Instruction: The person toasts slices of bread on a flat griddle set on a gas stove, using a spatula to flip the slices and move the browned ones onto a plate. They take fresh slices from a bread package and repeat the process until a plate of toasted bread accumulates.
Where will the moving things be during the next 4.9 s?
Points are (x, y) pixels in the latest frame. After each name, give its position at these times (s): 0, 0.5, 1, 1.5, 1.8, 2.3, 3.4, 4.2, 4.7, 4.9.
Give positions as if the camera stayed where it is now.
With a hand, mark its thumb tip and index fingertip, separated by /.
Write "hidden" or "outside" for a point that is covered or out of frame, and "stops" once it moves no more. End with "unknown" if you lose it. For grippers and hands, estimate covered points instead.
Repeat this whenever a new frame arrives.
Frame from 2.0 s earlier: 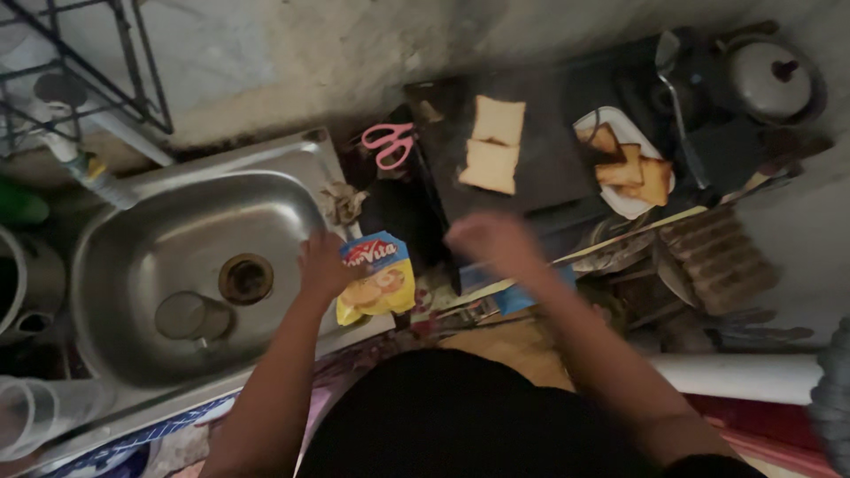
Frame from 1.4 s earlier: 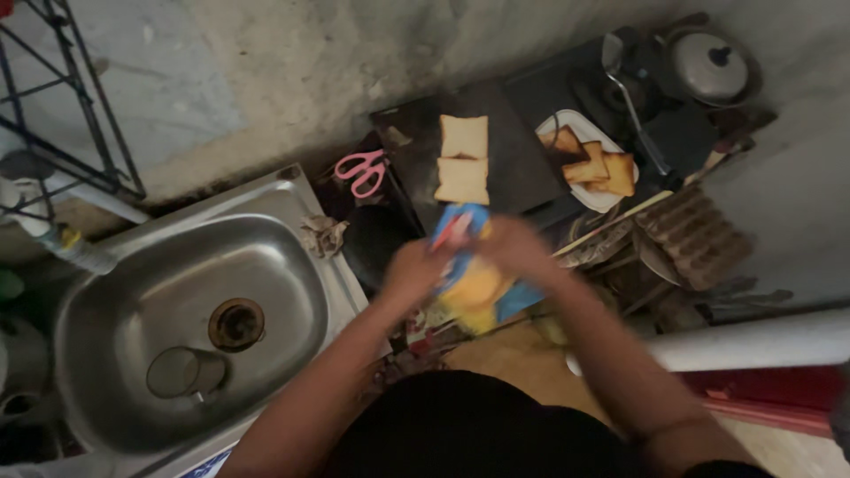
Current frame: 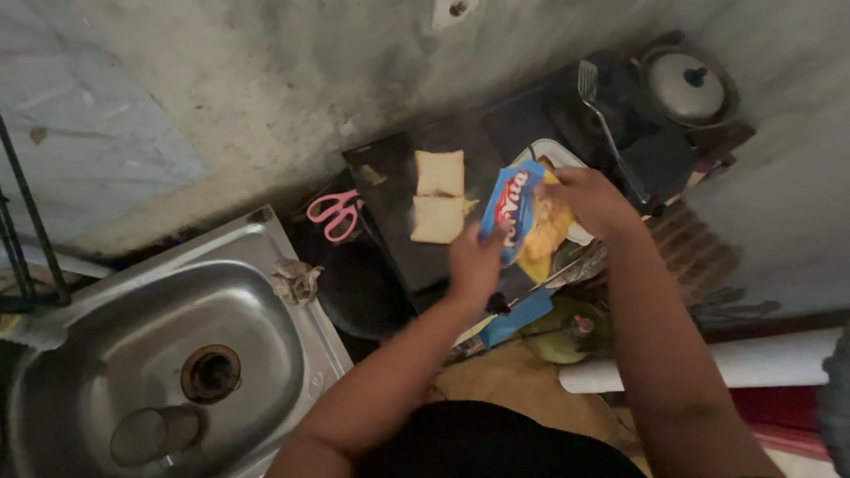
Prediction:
blue and yellow margarine pouch: (527, 219) (406, 311) (345, 357) (353, 357) (363, 347) (363, 354) stops
slotted metal spatula with black handle: (608, 133) (608, 133) (608, 133) (608, 133) (616, 135) (603, 124) (490, 218) (556, 184) (546, 162) (543, 170)
left hand: (508, 225)/(501, 235) (346, 288)/(350, 280) (299, 345)/(280, 331) (339, 334)/(302, 316) (357, 329)/(325, 303) (406, 309)/(383, 281) (366, 289)/(341, 264) (355, 304)/(329, 277) (352, 308)/(325, 283) (347, 311)/(320, 286)
right hand: (539, 188)/(538, 190) (449, 293)/(458, 296) (382, 341)/(382, 340) (451, 342)/(447, 340) (634, 202)/(638, 200) (612, 152)/(635, 163) (527, 250)/(546, 238) (596, 221)/(618, 218) (595, 174)/(605, 175) (607, 178)/(614, 181)

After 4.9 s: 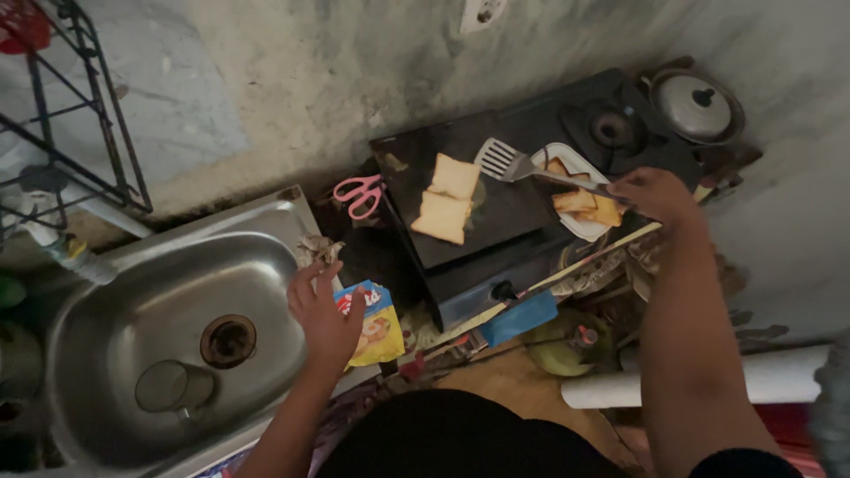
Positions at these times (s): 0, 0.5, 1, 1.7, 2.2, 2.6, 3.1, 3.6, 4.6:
slotted metal spatula with black handle: (551, 177) (549, 189) (523, 198) (542, 195) (523, 210) (519, 252) (523, 240) (552, 219) (548, 198)
square slice of bread: (454, 177) (452, 176) (449, 165) (474, 174) (481, 176) stops
square slice of bread: (441, 216) (441, 216) (441, 216) (441, 216) (441, 216) (439, 214) (454, 192) (453, 194) (459, 157)
left hand: (360, 291)/(338, 265) (366, 292)/(346, 267) (371, 291)/(351, 267) (375, 292)/(355, 266) (379, 292)/(360, 266) (384, 290)/(364, 264) (387, 290)/(368, 264) (387, 291)/(370, 264) (392, 285)/(374, 258)
right hand: (611, 187)/(618, 191) (614, 184)/(624, 192) (583, 211)/(580, 215) (578, 241)/(592, 230) (564, 252)/(581, 240) (582, 286)/(594, 268) (575, 288)/(591, 276) (613, 233)/(623, 240) (605, 225)/(614, 217)

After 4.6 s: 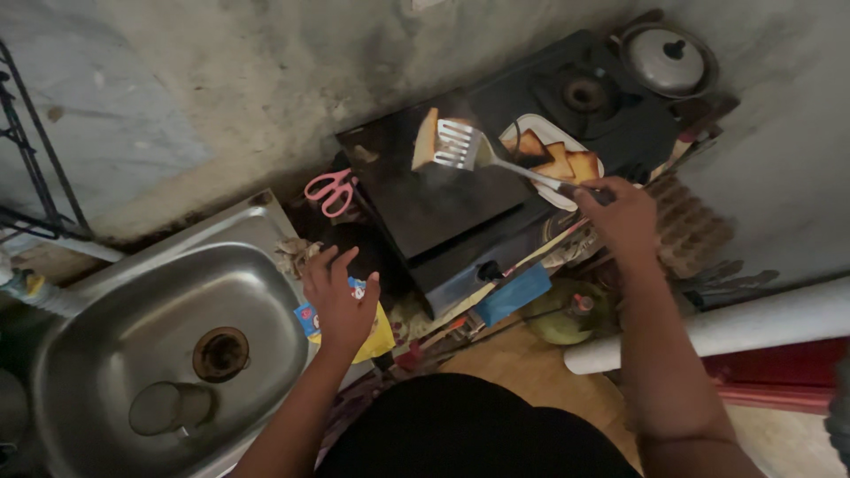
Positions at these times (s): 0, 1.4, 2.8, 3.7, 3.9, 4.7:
blue and yellow margarine pouch: (364, 320) (364, 320) (364, 320) (355, 323) (353, 328) (443, 271)
slotted metal spatula with black handle: (522, 171) (520, 198) (522, 152) (513, 160) (504, 152) (504, 152)
square slice of bread: (426, 139) (420, 183) stops
left hand: (375, 277)/(353, 252) (370, 265)/(340, 237) (364, 281)/(336, 254) (356, 330)/(313, 278) (355, 336)/(314, 298) (435, 261)/(433, 260)
right hand: (581, 192)/(590, 182) (561, 233)/(573, 215) (553, 184)/(566, 170) (553, 194)/(559, 197) (546, 200)/(554, 205) (438, 264)/(456, 260)

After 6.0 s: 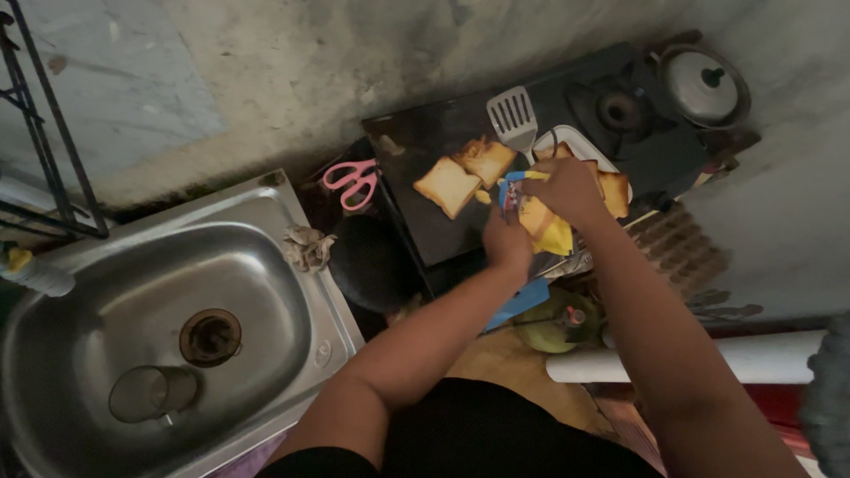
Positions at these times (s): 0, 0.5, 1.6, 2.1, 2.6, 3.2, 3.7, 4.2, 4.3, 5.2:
blue and yellow margarine pouch: (535, 212) (539, 228) (358, 323) (373, 328) stops
slotted metal spatula with black handle: (529, 154) (529, 154) (532, 178) (546, 170) (572, 236) (516, 252) (527, 236) (511, 222) (508, 219) (536, 213)
square slice of bread: (448, 186) (448, 186) (448, 186) (448, 186) (448, 186) (448, 186) (448, 176) (438, 173) (434, 167) (441, 194)
left hand: (511, 206)/(515, 213) (515, 222)/(511, 232) (334, 297)/(320, 286) (367, 286)/(342, 261) (373, 278)/(346, 253) (366, 284)/(339, 263) (368, 288)/(342, 263) (369, 287)/(340, 261) (369, 287)/(340, 263) (359, 286)/(330, 263)
right hand: (522, 187)/(533, 176) (550, 195)/(556, 202) (532, 242)/(547, 231) (582, 226)/(595, 212) (635, 276)/(647, 262) (580, 293)/(589, 276) (589, 289)/(602, 270) (556, 272)/(572, 255) (553, 271)/(569, 254) (581, 282)/(594, 267)

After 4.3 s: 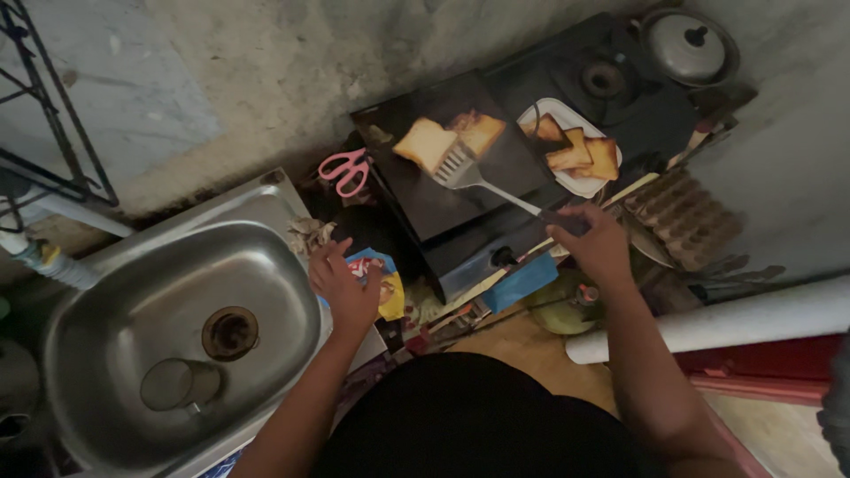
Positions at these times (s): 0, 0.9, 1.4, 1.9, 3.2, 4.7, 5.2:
slotted metal spatula with black handle: (507, 195) (532, 182) (516, 191) (560, 141) (541, 155) (509, 186) (478, 177)
square slice of bread: (477, 133) (477, 133) (477, 133) (477, 133) (477, 133) (408, 147) (394, 140)
square slice of bread: (426, 145) (435, 168) (433, 162) (420, 164) stops
right hand: (550, 230)/(565, 213) (576, 233)/(586, 216) (562, 232)/(577, 214) (590, 188)/(606, 170) (594, 195)/(615, 175) (559, 210)/(567, 200) (520, 201)/(530, 188)

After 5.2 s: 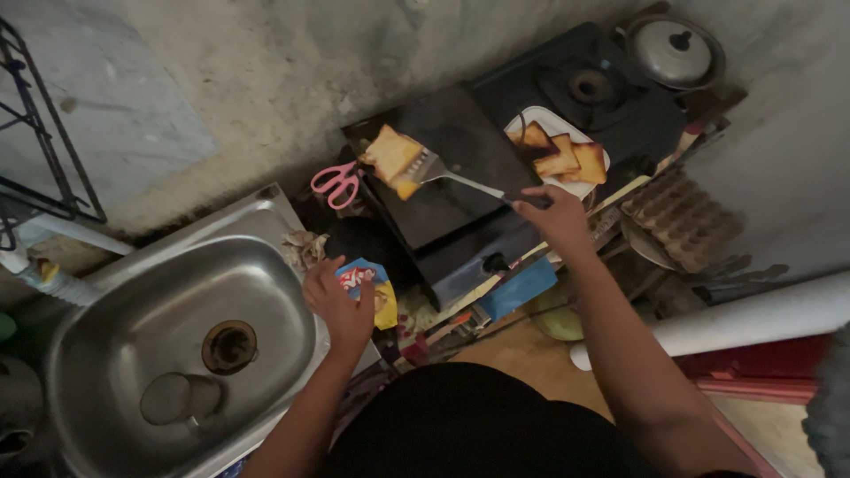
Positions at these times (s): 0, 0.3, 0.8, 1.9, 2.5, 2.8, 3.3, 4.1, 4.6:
slotted metal spatula with black handle: (474, 185) (470, 187) (623, 160) (513, 187) (506, 178) (615, 159) (635, 178) (644, 154) (483, 166)
square slice of bread: (390, 153) (395, 149) (568, 98) (561, 115) stops
square slice of bread: (398, 177) (398, 177) (398, 177) (398, 177) (439, 137) (564, 103) (595, 127) stops
left hand: (367, 276)/(338, 259) (371, 273)/(342, 257) (394, 262)/(370, 239) (378, 275)/(351, 254) (374, 275)/(346, 256) (378, 273)/(352, 252) (476, 301)/(469, 299) (509, 264)/(495, 281) (522, 292)/(507, 287)
right hand: (517, 207)/(526, 193) (517, 210)/(525, 201) (656, 208)/(675, 202) (559, 211)/(574, 200) (566, 212)/(571, 202) (655, 207)/(672, 200) (665, 221)/(687, 213) (675, 216)/(694, 207) (525, 209)/(526, 208)

